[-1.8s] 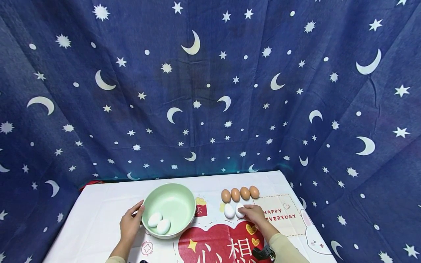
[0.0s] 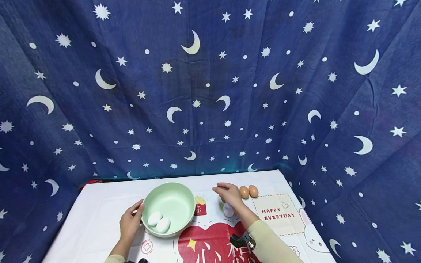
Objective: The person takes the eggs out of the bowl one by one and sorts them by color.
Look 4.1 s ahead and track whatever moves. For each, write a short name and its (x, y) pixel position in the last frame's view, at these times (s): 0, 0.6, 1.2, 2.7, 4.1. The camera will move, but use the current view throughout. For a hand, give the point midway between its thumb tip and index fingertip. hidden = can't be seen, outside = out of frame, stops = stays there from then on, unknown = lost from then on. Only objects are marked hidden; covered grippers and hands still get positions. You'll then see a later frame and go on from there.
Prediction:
white egg: (163, 225) (163, 225) (163, 225) (163, 225) (167, 213)
right hand: (217, 187) (176, 201) (165, 218) (163, 227) (166, 213)

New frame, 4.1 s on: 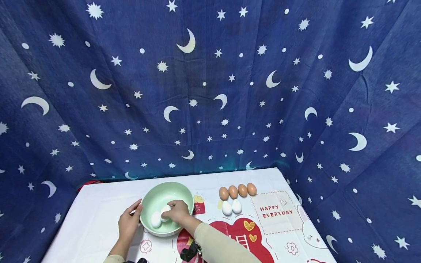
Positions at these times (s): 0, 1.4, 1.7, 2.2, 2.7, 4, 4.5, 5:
white egg: (165, 213) (186, 208) (196, 207) (215, 203) (237, 201) (253, 206) (250, 206) (248, 206)
right hand: (164, 212) (185, 208) (196, 206) (215, 202) (238, 199) (255, 203) (252, 204) (250, 204)

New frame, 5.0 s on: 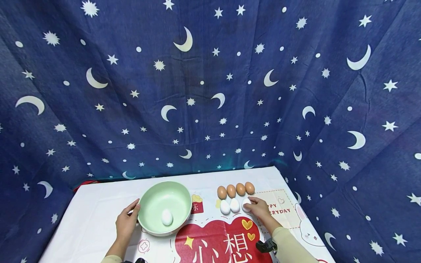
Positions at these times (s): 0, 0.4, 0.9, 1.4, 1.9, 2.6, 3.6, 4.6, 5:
right hand: (249, 204) (248, 203) (248, 203) (251, 199) (244, 188) (195, 190) (170, 207) (164, 219) (164, 218)

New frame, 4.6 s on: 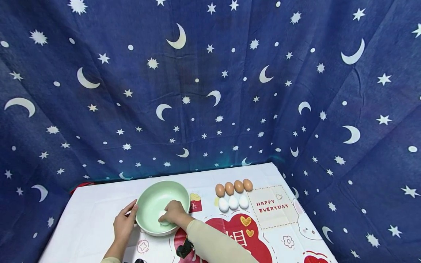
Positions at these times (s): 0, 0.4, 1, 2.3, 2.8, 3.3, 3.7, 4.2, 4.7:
white egg: (163, 217) (163, 217) (162, 214) (169, 212) (173, 212) (179, 212) (182, 213) (189, 212) (203, 207)
right hand: (162, 218) (162, 218) (161, 214) (167, 211) (172, 211) (178, 210) (181, 211) (188, 211) (203, 205)

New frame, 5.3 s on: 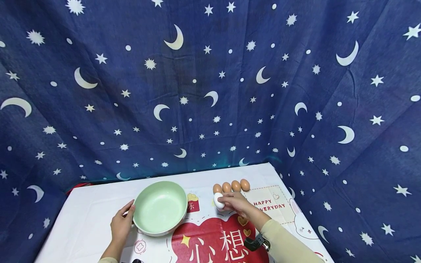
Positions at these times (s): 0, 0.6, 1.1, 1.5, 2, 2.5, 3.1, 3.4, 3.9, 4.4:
white egg: (219, 200) (236, 195) (246, 193) (251, 195) (253, 198) stops
right hand: (220, 199) (237, 194) (247, 192) (252, 195) (254, 198) (253, 199) (252, 200) (253, 199) (252, 199) (255, 197)

